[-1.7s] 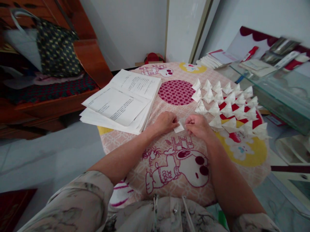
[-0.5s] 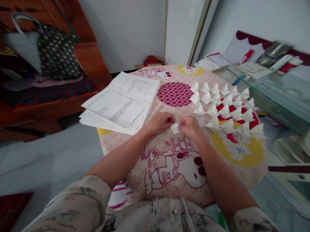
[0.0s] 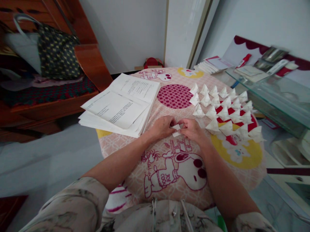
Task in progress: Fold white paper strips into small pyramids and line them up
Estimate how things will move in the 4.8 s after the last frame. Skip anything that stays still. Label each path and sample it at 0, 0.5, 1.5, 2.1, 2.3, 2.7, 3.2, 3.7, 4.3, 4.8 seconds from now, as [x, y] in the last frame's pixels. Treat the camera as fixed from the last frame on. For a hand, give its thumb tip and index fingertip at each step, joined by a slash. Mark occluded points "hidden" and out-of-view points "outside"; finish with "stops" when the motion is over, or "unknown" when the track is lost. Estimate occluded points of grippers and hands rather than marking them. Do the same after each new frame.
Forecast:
small folded white paper: [176, 130] [180, 120] [176, 123] [176, 127] [176, 129] [173, 130] [171, 133] [171, 130] stops
left hand: [174, 130]/[174, 126] [178, 119]/[175, 123] [179, 118]/[178, 121] [181, 129]/[182, 130] [175, 129]/[178, 131] [170, 130]/[171, 130] [167, 134]/[168, 133] [167, 133]/[167, 135] [167, 135]/[164, 136] [168, 129]/[164, 133]
right hand: [180, 131]/[177, 127] [182, 120]/[185, 124] [180, 123]/[178, 127] [175, 126]/[176, 126] [181, 125]/[181, 124] [177, 133]/[177, 134] [176, 135]/[177, 139] [174, 134]/[174, 138] [174, 134]/[175, 138] [175, 130]/[176, 134]

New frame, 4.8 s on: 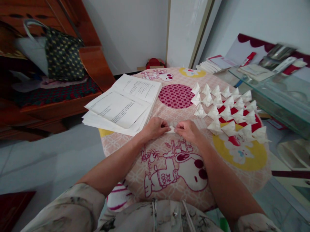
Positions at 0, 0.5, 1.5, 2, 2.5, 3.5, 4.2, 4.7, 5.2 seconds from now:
left hand: [169, 129]/[165, 133] [169, 130]/[166, 132] [168, 129]/[166, 131] [169, 129]/[166, 131] [168, 129]/[166, 131] [170, 130]/[169, 129] [173, 130]/[168, 132] [177, 132]/[170, 133] [175, 130]/[170, 131]

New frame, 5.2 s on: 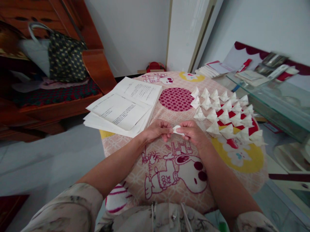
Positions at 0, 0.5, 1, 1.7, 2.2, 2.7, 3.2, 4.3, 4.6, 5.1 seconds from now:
small folded white paper: [177, 130] [177, 128] [179, 123] [178, 122] [177, 124] [177, 121] [175, 122] [176, 125] [174, 128] [174, 129]
left hand: [176, 132]/[170, 134] [178, 130]/[174, 132] [180, 125]/[174, 129] [180, 124]/[173, 129] [178, 122]/[171, 130] [176, 116]/[175, 123] [176, 117]/[174, 123] [180, 127]/[178, 124] [175, 133]/[177, 128] [173, 132]/[176, 127]
right hand: [176, 131]/[181, 133] [177, 129]/[180, 132] [180, 126]/[186, 131] [179, 126]/[181, 131] [178, 126]/[182, 132] [178, 126]/[182, 130] [178, 125]/[177, 127] [180, 124]/[179, 126] [180, 130]/[179, 130] [177, 126]/[175, 126]

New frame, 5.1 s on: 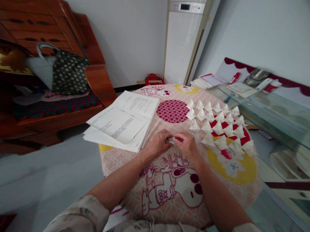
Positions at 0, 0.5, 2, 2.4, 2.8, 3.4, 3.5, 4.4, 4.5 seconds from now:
left hand: [170, 144]/[173, 139] [170, 139]/[172, 138] [165, 139]/[169, 138] [163, 140]/[169, 137] [164, 140]/[168, 136] [167, 138]/[169, 136] [167, 139]/[169, 137] [167, 136]/[170, 131] [166, 136]/[169, 130]

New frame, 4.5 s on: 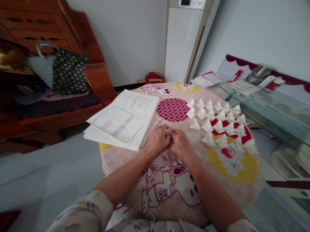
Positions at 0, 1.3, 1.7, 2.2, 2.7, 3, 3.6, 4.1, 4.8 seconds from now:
left hand: [167, 135]/[169, 129] [169, 137]/[171, 134] [168, 138]/[171, 137] [168, 139]/[170, 138] [168, 140]/[170, 138] [168, 140]/[170, 139] [169, 140]/[171, 138] [165, 126]/[167, 129] [163, 127]/[164, 126]
right hand: [171, 140]/[167, 138] [171, 140]/[167, 137] [172, 140]/[168, 136] [179, 141]/[174, 138] [180, 139]/[178, 137] [180, 138]/[178, 141] [179, 137]/[175, 137] [183, 133]/[180, 136] [181, 139]/[177, 135]

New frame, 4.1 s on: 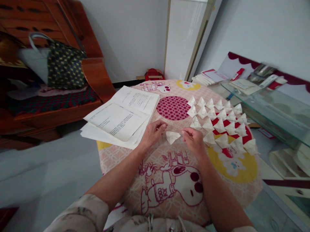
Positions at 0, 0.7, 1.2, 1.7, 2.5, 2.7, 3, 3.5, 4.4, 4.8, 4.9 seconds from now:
small folded white paper: [172, 137] [172, 136] [173, 136] [172, 137] [173, 132] [173, 132] [174, 130] [176, 131] [174, 134] stops
left hand: [166, 125]/[167, 127] [163, 126]/[164, 125] [171, 137]/[169, 131] [167, 137]/[169, 133] [170, 135]/[172, 128] [170, 133]/[171, 127] [170, 132]/[171, 125] [172, 134]/[174, 126] [167, 134]/[171, 131] [166, 134]/[171, 130] [166, 134]/[171, 128]
right hand: [183, 132]/[181, 134] [181, 138]/[177, 134] [177, 140]/[175, 137] [178, 141]/[176, 140] [183, 137]/[175, 133] [183, 139]/[176, 126] [182, 133]/[178, 126] [181, 134]/[182, 142] [181, 136]/[181, 139] stops

